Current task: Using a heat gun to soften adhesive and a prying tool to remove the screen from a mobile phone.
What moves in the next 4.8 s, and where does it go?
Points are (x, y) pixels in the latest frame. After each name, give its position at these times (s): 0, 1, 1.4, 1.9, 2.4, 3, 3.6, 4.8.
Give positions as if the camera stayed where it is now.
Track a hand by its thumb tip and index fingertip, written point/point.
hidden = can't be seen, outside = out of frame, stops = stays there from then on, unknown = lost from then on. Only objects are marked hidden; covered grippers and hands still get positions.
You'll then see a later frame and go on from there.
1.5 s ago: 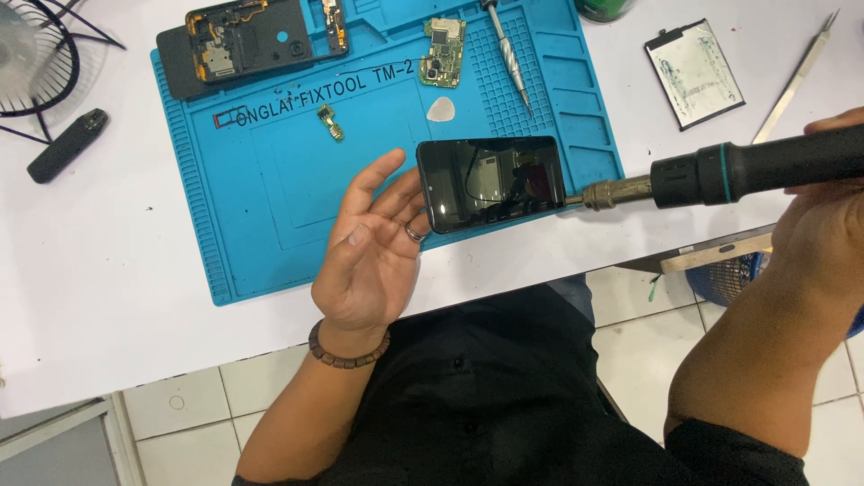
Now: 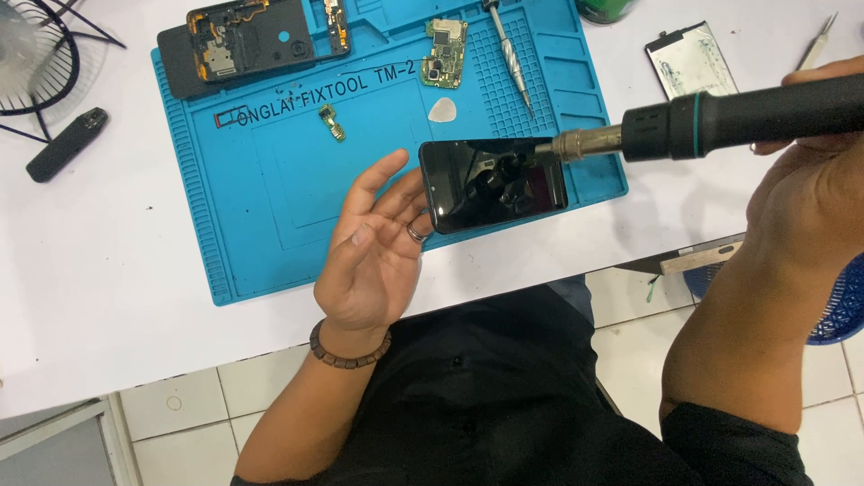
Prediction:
black heat gun with metal nozzle: (705, 124) (687, 148) (677, 135) (667, 155) (651, 140) (644, 112) (631, 100) (708, 176)
right hand: outside/(793, 98) outside/(792, 104) outside/(786, 105) outside/(776, 106) outside/(784, 95) outside/(831, 32) outside/(818, 17) outside/(807, 142)

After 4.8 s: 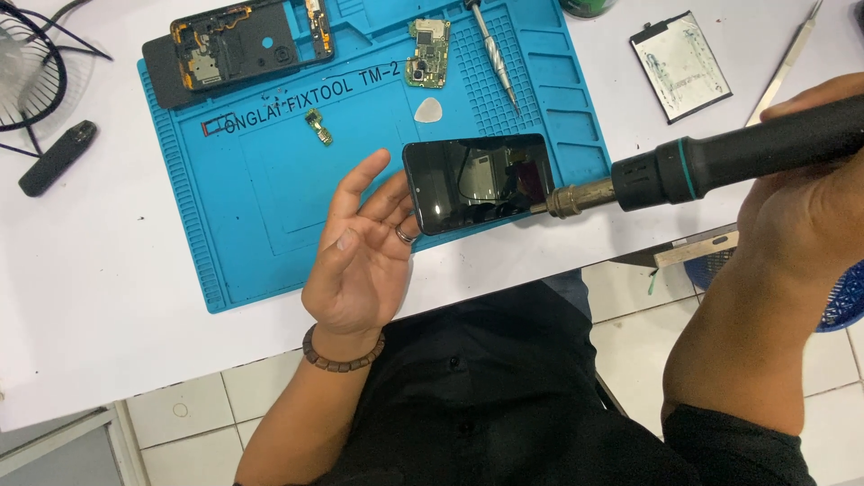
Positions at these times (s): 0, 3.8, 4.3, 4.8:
black phone screen assembly with orange flex cable: (479, 182) (483, 152) (486, 121) (367, 143)
left hand: (354, 234)/(385, 155) (462, 160)/(399, 97) (459, 120)/(416, 54) (370, 134)/(335, 67)

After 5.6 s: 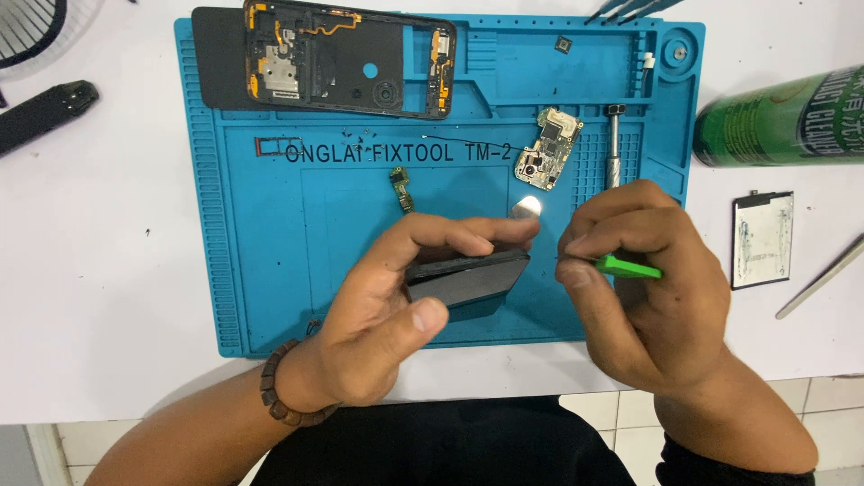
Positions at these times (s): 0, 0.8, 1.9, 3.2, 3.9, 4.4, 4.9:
black phone screen assembly with orange flex cable: (466, 281) (471, 262) (480, 283) (480, 313) (472, 336) (466, 352) (452, 364)
flat green-handled prying blade: (624, 266) (575, 272) (557, 297) (569, 315) (581, 333) (566, 361) (551, 391)
left hand: (436, 302)/(484, 251) (424, 248)/(502, 231) (441, 302)/(510, 253) (429, 322)/(523, 287) (433, 371)/(524, 301) (417, 370)/(519, 326) (444, 388)/(469, 364)
right hand: (573, 258)/(583, 245) (538, 265)/(542, 258) (530, 278)/(536, 267) (557, 309)/(541, 302) (550, 319)/(549, 308) (570, 331)/(546, 336) (530, 376)/(529, 362)

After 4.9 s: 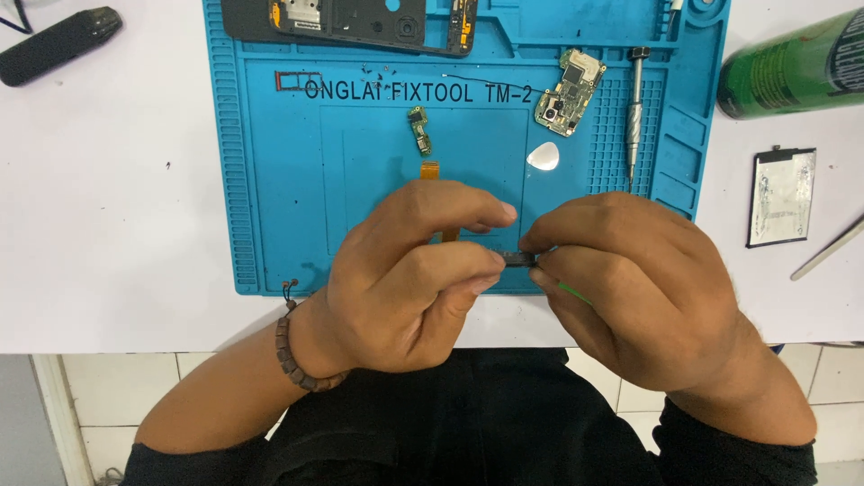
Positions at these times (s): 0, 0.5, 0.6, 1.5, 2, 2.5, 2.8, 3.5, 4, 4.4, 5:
black phone screen assembly with orange flex cable: (475, 258) (482, 261) (485, 263) (500, 272) (504, 273) (502, 274) (504, 275) (480, 270) (498, 278) (497, 281) (467, 274)
flat green-handled prying blade: (571, 290) (574, 296) (573, 297) (584, 309) (595, 320) (576, 327) (561, 326) (563, 324) (565, 327) stops
left hand: (467, 278)/(490, 262) (482, 284)/(501, 278) (483, 287)/(501, 279) (496, 304)/(498, 290) (497, 305)/(500, 294) (495, 300)/(500, 297) (496, 306)/(498, 298) (475, 293)/(494, 299) (478, 312)/(491, 302) (465, 309)/(492, 306) (447, 319)/(470, 311)
right hand: (551, 275)/(549, 266) (551, 272)/(553, 270) (553, 269)/(553, 270) (547, 295)/(552, 279) (568, 304)/(574, 285) (553, 309)/(555, 292) (557, 313)/(557, 293) (559, 319)/(549, 287) (557, 307)/(547, 285) (572, 293)/(549, 291) (556, 306)/(545, 290)

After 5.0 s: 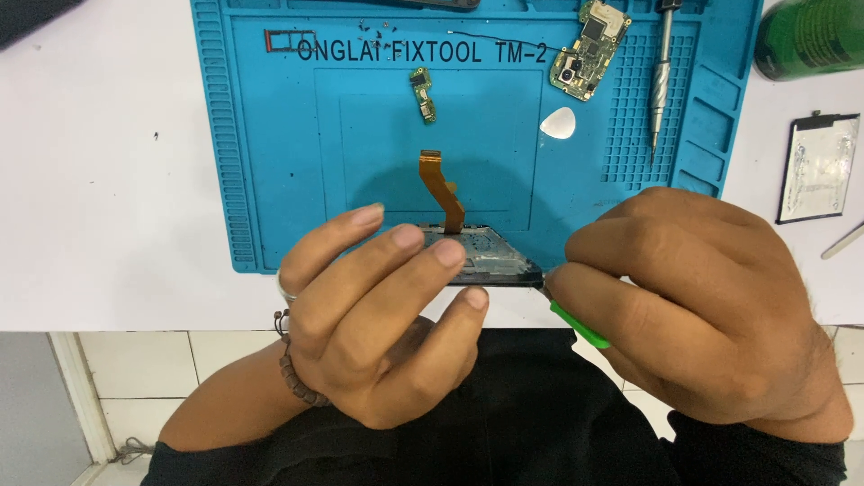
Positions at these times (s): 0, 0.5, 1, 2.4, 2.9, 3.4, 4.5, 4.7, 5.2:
black phone screen assembly with orange flex cable: (473, 259) (475, 264) (471, 264) (526, 271) stops
flat green-handled prying blade: (576, 323) (576, 321) (576, 324) (573, 313) (619, 323) (603, 335) (587, 331) (591, 328) (591, 336)
left hand: (451, 309)/(476, 300) (474, 301)/(485, 301) (507, 304)/(517, 303) (535, 323)/(519, 305) (540, 326)/(517, 315) (540, 326)/(511, 322) stops
right hand: (571, 295)/(560, 277) (577, 289)/(560, 276) (578, 297)/(560, 278) (588, 278)/(559, 290) (627, 317)/(596, 297) (606, 330)/(575, 299) (596, 322)/(567, 303) (604, 321)/(569, 305) (588, 330)/(565, 301)

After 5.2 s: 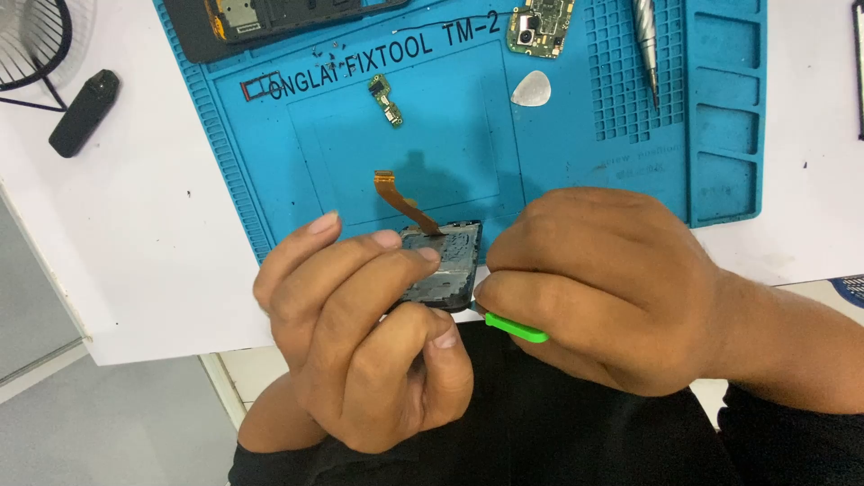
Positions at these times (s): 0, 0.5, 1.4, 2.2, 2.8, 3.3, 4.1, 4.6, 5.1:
black phone screen assembly with orange flex cable: (435, 270) (442, 263) (449, 263) (437, 270) (426, 276) (414, 281) (421, 276) (432, 276) (391, 295)
flat green-handled prying blade: (512, 327) (507, 330) (506, 317) (523, 337) (491, 354) (492, 359) (493, 348) (456, 374) (470, 347)
left hand: (427, 327)/(428, 318) (430, 321)/(428, 318) (437, 320)/(429, 319) (435, 326)/(435, 324) (422, 336)/(435, 322) (405, 344)/(419, 318) (410, 339)/(416, 319) (425, 337)/(414, 324) (390, 353)/(378, 332)
right hand: (503, 321)/(486, 292) (501, 321)/(488, 287) (500, 312)/(492, 274) (501, 319)/(493, 295) (500, 311)/(493, 299) (492, 314)/(488, 302) (498, 322)/(485, 298) (494, 324)/(502, 335) (447, 329)/(439, 308)

